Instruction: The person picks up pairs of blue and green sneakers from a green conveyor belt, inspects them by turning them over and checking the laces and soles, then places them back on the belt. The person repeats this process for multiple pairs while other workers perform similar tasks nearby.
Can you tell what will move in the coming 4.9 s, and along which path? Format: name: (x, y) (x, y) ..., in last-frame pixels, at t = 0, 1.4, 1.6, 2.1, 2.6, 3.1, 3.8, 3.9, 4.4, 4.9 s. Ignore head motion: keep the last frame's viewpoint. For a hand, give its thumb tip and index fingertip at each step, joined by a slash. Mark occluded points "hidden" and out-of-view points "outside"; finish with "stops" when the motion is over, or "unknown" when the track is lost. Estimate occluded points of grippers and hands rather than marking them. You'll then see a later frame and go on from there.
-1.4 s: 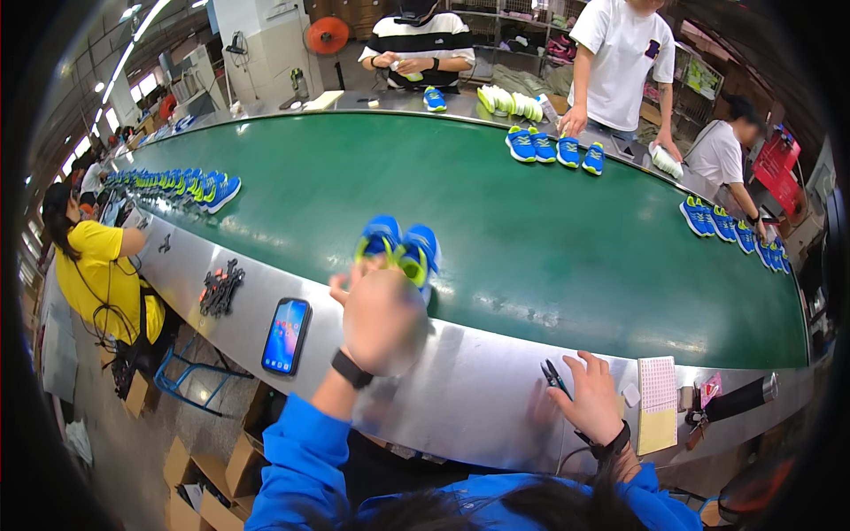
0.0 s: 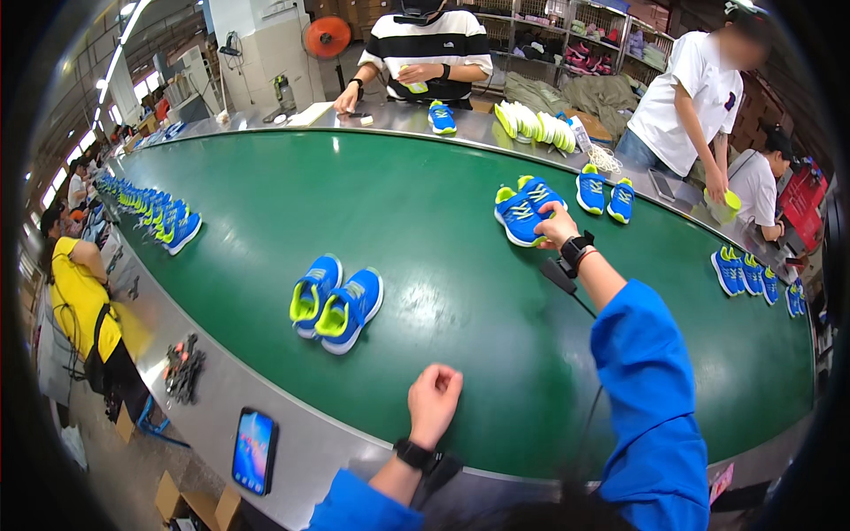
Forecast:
blue and green sneaker: (518, 219) (406, 513) (411, 511) (436, 526) outside outside outside outside outside (420, 505)
blue and green sneaker: (543, 203) (506, 486) (541, 493) outside (467, 527) outside (461, 530) (459, 530) outside (467, 523)
left hand: (456, 374)/(452, 377) outside outside/(412, 530) outside outside outside outside outside outside outside
right hand: (534, 231)/(540, 213) (542, 489)/(529, 482) (578, 501)/(557, 491) outside outside/(469, 521) outside outside/(496, 515) outside/(490, 519) outside outside

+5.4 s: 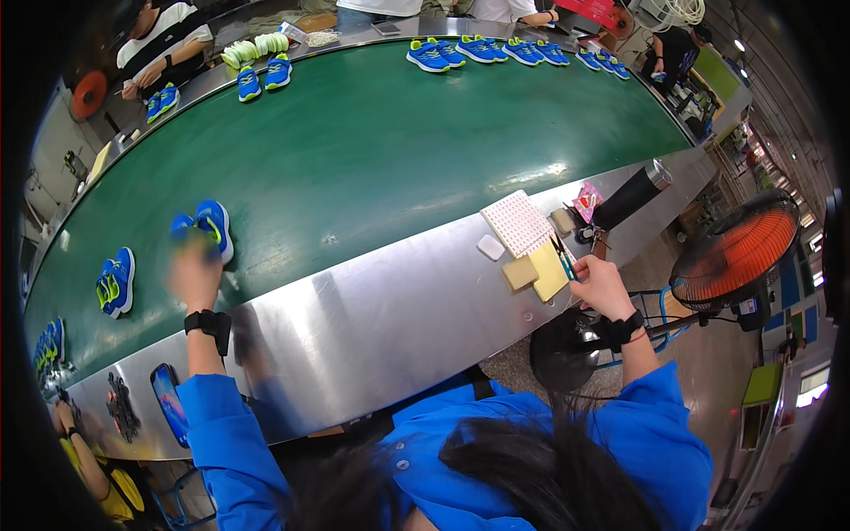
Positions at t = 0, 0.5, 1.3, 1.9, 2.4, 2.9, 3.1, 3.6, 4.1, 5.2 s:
blue and green sneaker: (186, 236) (164, 252) stops
blue and green sneaker: (215, 231) (187, 236) stops
blue and green sneaker: (248, 84) (248, 84) (248, 84) (248, 84) (248, 84) (229, 90) (241, 86) (247, 97) (300, 179) (273, 308)
blue and green sneaker: (278, 73) (278, 73) (278, 73) (278, 73) (278, 73) (278, 73) (262, 73) (265, 80) (376, 203) (376, 203)
teal thread snips: (564, 260) (551, 212) (581, 202) stops
tan eraser block: (519, 273) (519, 273) (522, 267) hidden hidden hidden hidden hidden hidden (551, 217)
left hand: (222, 266)/(201, 241) (224, 274)/(202, 266) (224, 286)/(224, 285) (235, 283)/(234, 284) (278, 210)/(282, 210) (299, 214)/(303, 216) (296, 209)/(299, 212) (297, 211)/(299, 215) (276, 196)/(258, 193) (292, 340)/(279, 326)
right hand: (573, 284)/(578, 274) (560, 235)/(565, 222) (519, 277)/(525, 246) (455, 229)/(464, 184) (213, 22)/(218, 21) (234, 101)/(242, 91) (255, 89)/(257, 86) (260, 103)/(268, 93) (385, 148)/(386, 152) (335, 223)/(329, 204)

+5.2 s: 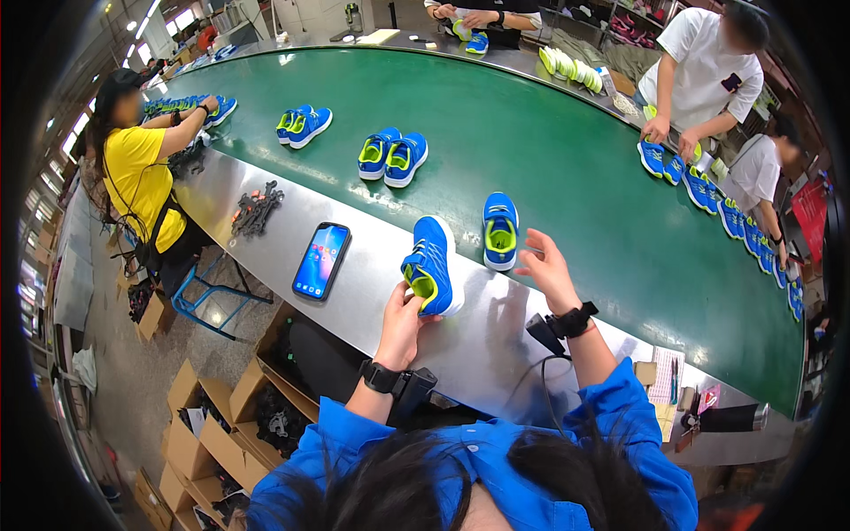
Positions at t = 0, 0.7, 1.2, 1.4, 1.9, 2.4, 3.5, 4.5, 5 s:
blue and green sneaker: (432, 265) (443, 300) (451, 312) (460, 318) (458, 326) (479, 351) (483, 179) stops
blue and green sneaker: (499, 231) (495, 305) (503, 313) (512, 317) (529, 320) (537, 349) (522, 196) stops
left hand: (421, 295)/(420, 278) (435, 330)/(423, 303) (433, 341)/(445, 319) (443, 353)/(454, 326) (424, 359)/(420, 316) (447, 379)/(437, 335) (463, 386)/(462, 352) (493, 241)/(486, 236) (538, 281)/(538, 286)
right hand: (521, 251)/(526, 234) (510, 327)/(518, 300) (516, 337)/(500, 323) (524, 341)/(503, 324) (545, 348)/(538, 314) (535, 374)/(556, 331) (542, 387)/(544, 361) (550, 374)/(554, 352) (568, 322)/(563, 309)

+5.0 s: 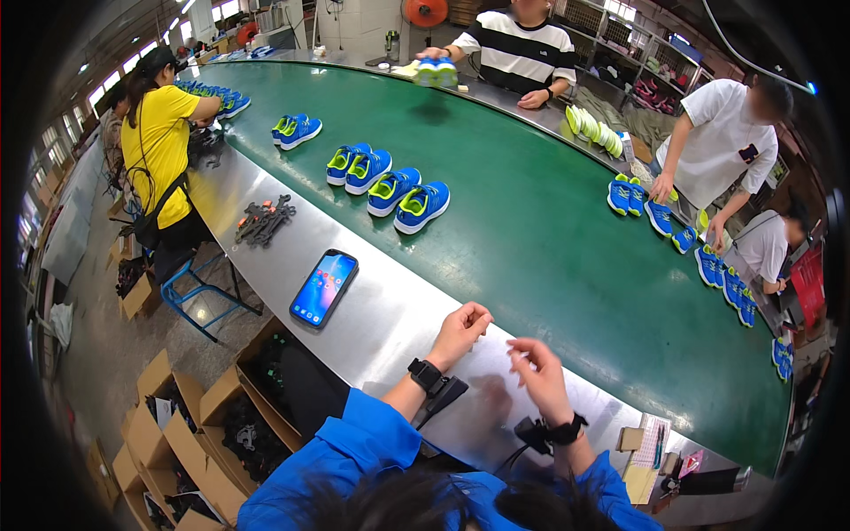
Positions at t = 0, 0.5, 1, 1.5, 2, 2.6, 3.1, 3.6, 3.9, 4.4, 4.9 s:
left hand: (489, 315)/(489, 320) (480, 312)/(481, 316) (474, 311)/(477, 314) (485, 294)/(487, 296) (511, 301)/(512, 301) (510, 300)/(512, 301) (508, 301)/(508, 300) (510, 301)/(505, 300) (509, 300)/(502, 296) (507, 300)/(502, 294) (501, 298)/(499, 293)
right hand: (512, 357)/(510, 343) (508, 296)/(503, 291) (518, 297)/(510, 296) (516, 294)/(506, 295) (510, 300)/(503, 300) (511, 303)/(504, 300) (511, 301)/(506, 297) stops

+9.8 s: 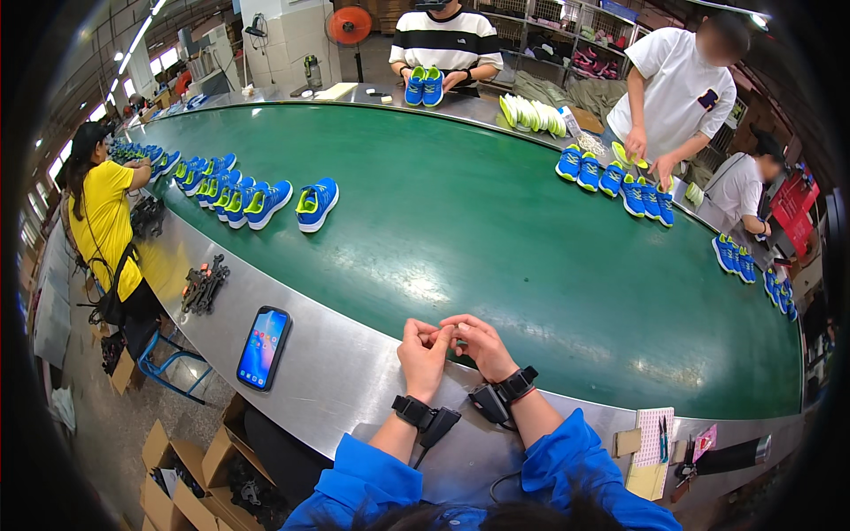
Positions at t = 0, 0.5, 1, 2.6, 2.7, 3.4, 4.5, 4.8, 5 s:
blue and green sneaker: (570, 163) (570, 163) (570, 163) (570, 163) (570, 163) (530, 149) (490, 239) (508, 329) (505, 329)
blue and green sneaker: (588, 171) (588, 171) (588, 171) (588, 171) (588, 171) (588, 171) (446, 160) (430, 205) (426, 198)
left hand: (446, 325)/(435, 333) (437, 323)/(430, 336) (428, 322)/(429, 333) (433, 303)/(443, 311) (438, 297)/(447, 305) (477, 303)/(483, 314) (454, 283)/(447, 281) (467, 285)/(461, 284) (472, 284)/(469, 280)
right hand: (461, 325)/(443, 324) (459, 324)/(440, 324) (459, 324)/(441, 323) (486, 270)/(476, 275) (495, 254)/(486, 260) (532, 168)/(539, 160) (530, 245)/(518, 228) (535, 305)/(544, 305) (515, 340)/(520, 346)

